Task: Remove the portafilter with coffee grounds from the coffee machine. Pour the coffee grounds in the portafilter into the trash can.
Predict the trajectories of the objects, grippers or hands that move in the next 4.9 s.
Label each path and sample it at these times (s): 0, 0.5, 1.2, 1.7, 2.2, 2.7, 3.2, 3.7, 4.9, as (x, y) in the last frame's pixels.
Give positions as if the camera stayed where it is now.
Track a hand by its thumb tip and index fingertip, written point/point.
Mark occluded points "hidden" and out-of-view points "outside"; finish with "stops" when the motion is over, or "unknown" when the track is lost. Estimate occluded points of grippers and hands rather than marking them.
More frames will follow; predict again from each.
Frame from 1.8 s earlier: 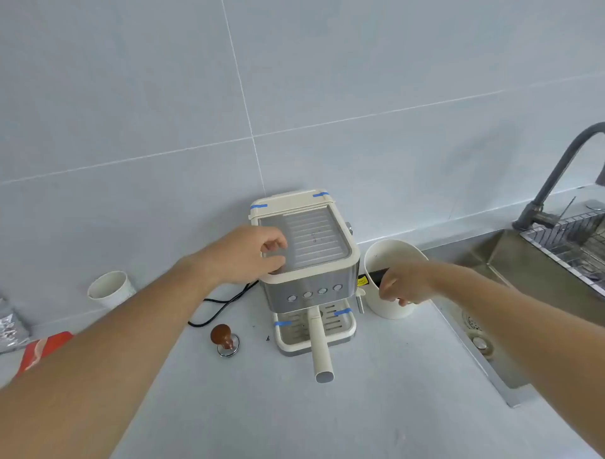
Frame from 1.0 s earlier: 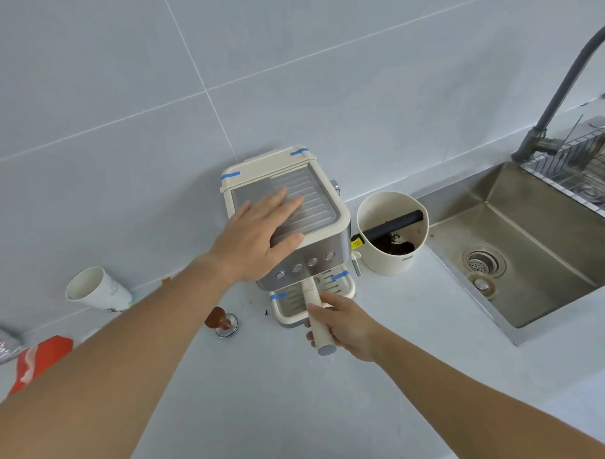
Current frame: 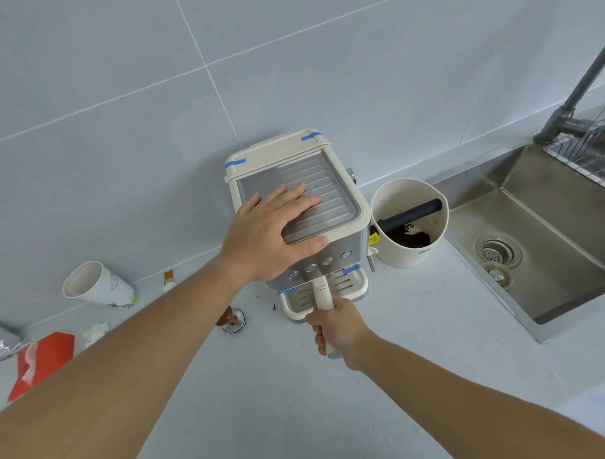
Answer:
portafilter with cream handle: (323, 296) (290, 299) (283, 299) (285, 298) (301, 314) (322, 343) (380, 350) (454, 320) (477, 219)
left hand: (324, 237)/(318, 196) (319, 231)/(317, 194) (316, 228)/(316, 193) (316, 229)/(316, 193) (316, 228)/(317, 193) (316, 228)/(315, 193) (315, 229)/(316, 194) (311, 226)/(312, 194) (356, 186)/(343, 168)
right hand: (309, 319)/(313, 310) (271, 312)/(274, 308) (264, 294)/(269, 295) (266, 305)/(272, 298) (276, 331)/(281, 327) (304, 367)/(311, 366) (366, 383)/(368, 378) (431, 358)/(431, 352) (465, 236)/(443, 244)

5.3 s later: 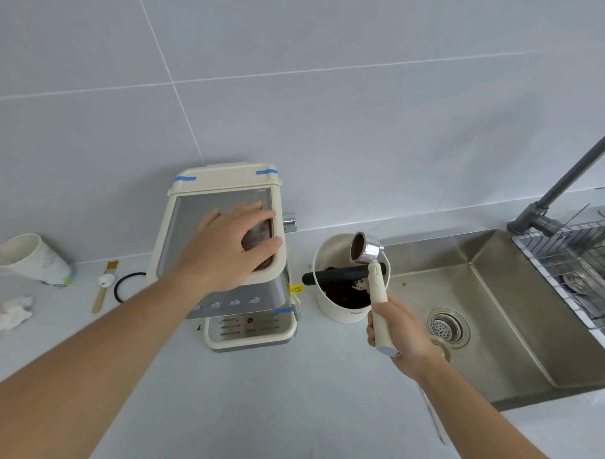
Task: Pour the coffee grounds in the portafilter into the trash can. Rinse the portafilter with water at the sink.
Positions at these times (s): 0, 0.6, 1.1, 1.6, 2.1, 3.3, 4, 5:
portafilter with cream handle: (376, 284) (362, 280) (364, 277) (363, 279) (364, 278) (414, 324) (581, 284) outside
left hand: (276, 238)/(275, 212) (277, 238)/(277, 213) (277, 238)/(276, 212) (277, 238)/(276, 212) (277, 238)/(276, 211) (277, 239)/(277, 225) (560, 270)/(564, 280) outside
right hand: (371, 309)/(366, 307) (360, 307)/(363, 285) (362, 303)/(364, 291) (358, 306)/(360, 295) (359, 304)/(362, 296) (414, 348)/(383, 330) (593, 305)/(543, 307) outside

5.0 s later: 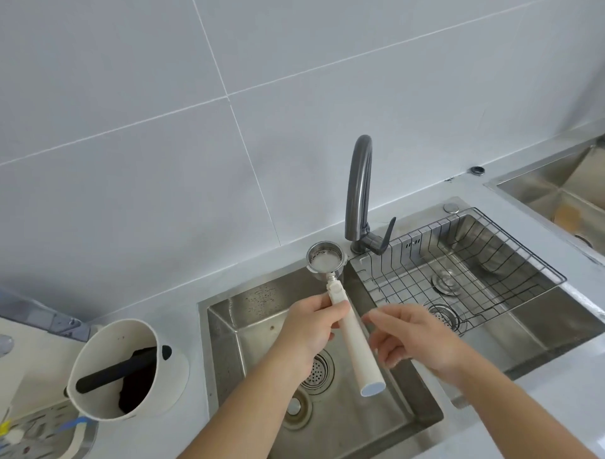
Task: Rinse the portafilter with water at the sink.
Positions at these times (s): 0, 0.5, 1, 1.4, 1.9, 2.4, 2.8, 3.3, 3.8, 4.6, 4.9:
portafilter with cream handle: (342, 308) (344, 314) (351, 313) (350, 308) (354, 308) (343, 317) (343, 315) (349, 311) (349, 319) (339, 302) (327, 313)
left hand: (350, 305)/(354, 306) (349, 315)/(353, 314) (357, 315)/(363, 310) (357, 311)/(363, 302) (360, 304)/(368, 303) (346, 317)/(354, 311) (347, 317)/(354, 309) (351, 302)/(359, 301) (350, 313)/(359, 309) (344, 303)/(351, 288) (330, 313)/(337, 300)
right hand: (368, 314)/(363, 330) (386, 225)/(389, 208) (393, 223)/(389, 226) stops

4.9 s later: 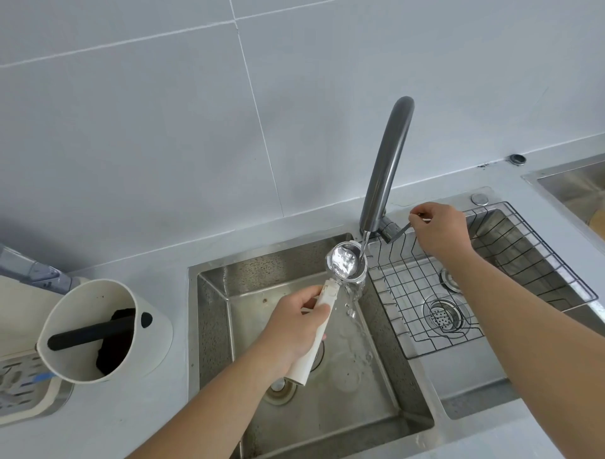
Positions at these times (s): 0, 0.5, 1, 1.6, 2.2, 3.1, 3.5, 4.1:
portafilter with cream handle: (325, 305) (329, 320) (353, 303) (344, 308) (319, 316) (346, 302) (342, 322) (317, 314)
left hand: (329, 305)/(339, 291) (329, 315)/(340, 312) (355, 291)/(362, 300) (350, 307)/(358, 305) (327, 313)/(341, 297) (350, 297)/(357, 284) (347, 317)/(355, 310) (326, 316)/(329, 292)
right hand: (415, 213)/(411, 214) (415, 213)/(411, 214) (415, 213)/(411, 214) (415, 214)/(411, 214) (415, 213)/(411, 214) (415, 214)/(411, 215) (414, 214)/(410, 215) (414, 214)/(425, 211)

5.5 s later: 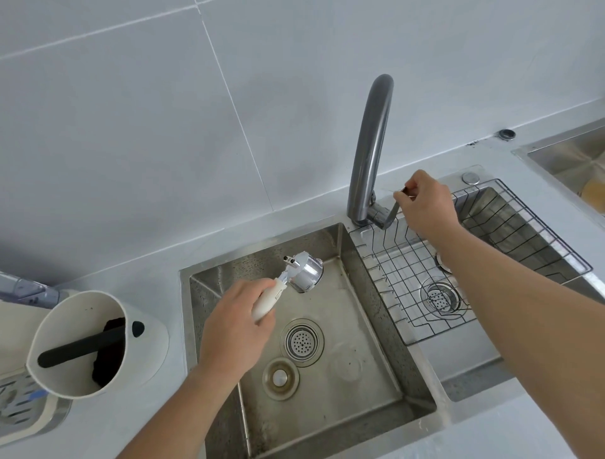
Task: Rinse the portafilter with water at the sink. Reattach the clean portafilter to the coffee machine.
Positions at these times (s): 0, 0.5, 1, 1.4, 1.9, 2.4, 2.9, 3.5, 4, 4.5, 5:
portafilter with cream handle: (268, 299) (257, 306) (253, 316) (273, 335) (266, 346) (225, 383) outside outside outside outside outside
left hand: (272, 309)/(277, 282) (260, 317)/(267, 289) (263, 326)/(263, 300) (277, 327)/(282, 321) (274, 336)/(274, 316) (233, 372)/(231, 344) outside/(82, 442) outside outside outside outside
right hand: (399, 191)/(407, 190) (399, 191)/(407, 190) (398, 220)/(414, 195) (369, 301)/(370, 289) (258, 407)/(264, 383) outside/(214, 425) outside outside outside outside outside

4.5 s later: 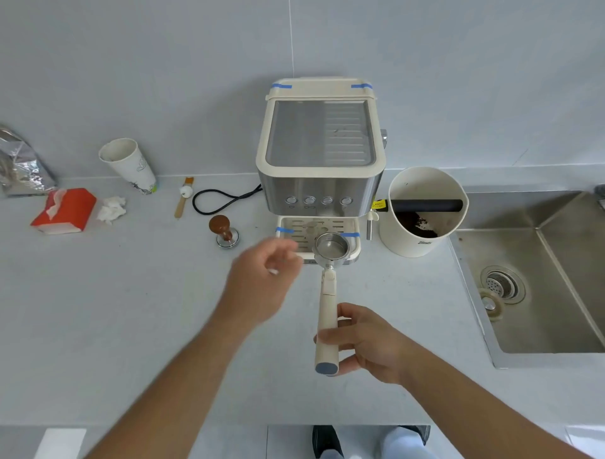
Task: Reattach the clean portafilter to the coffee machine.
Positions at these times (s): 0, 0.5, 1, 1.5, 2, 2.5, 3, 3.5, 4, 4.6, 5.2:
portafilter with cream handle: (328, 296) (321, 273) (317, 257) (304, 243) (284, 234) (275, 228) (261, 224) (265, 226) (297, 239) (310, 242) (312, 242)
left hand: (298, 256)/(301, 247) (320, 139)/(318, 130) (331, 148)/(333, 126) (330, 145)/(334, 121) stops
right hand: (319, 341)/(318, 327) (309, 308)/(309, 292) (302, 292)/(303, 270) (281, 270)/(286, 248) (252, 246)/(268, 230) (244, 230)/(263, 221) (243, 215)/(263, 215) (239, 225)/(260, 221) (273, 258)/(283, 236) (290, 264)/(294, 240) (302, 257)/(300, 244)

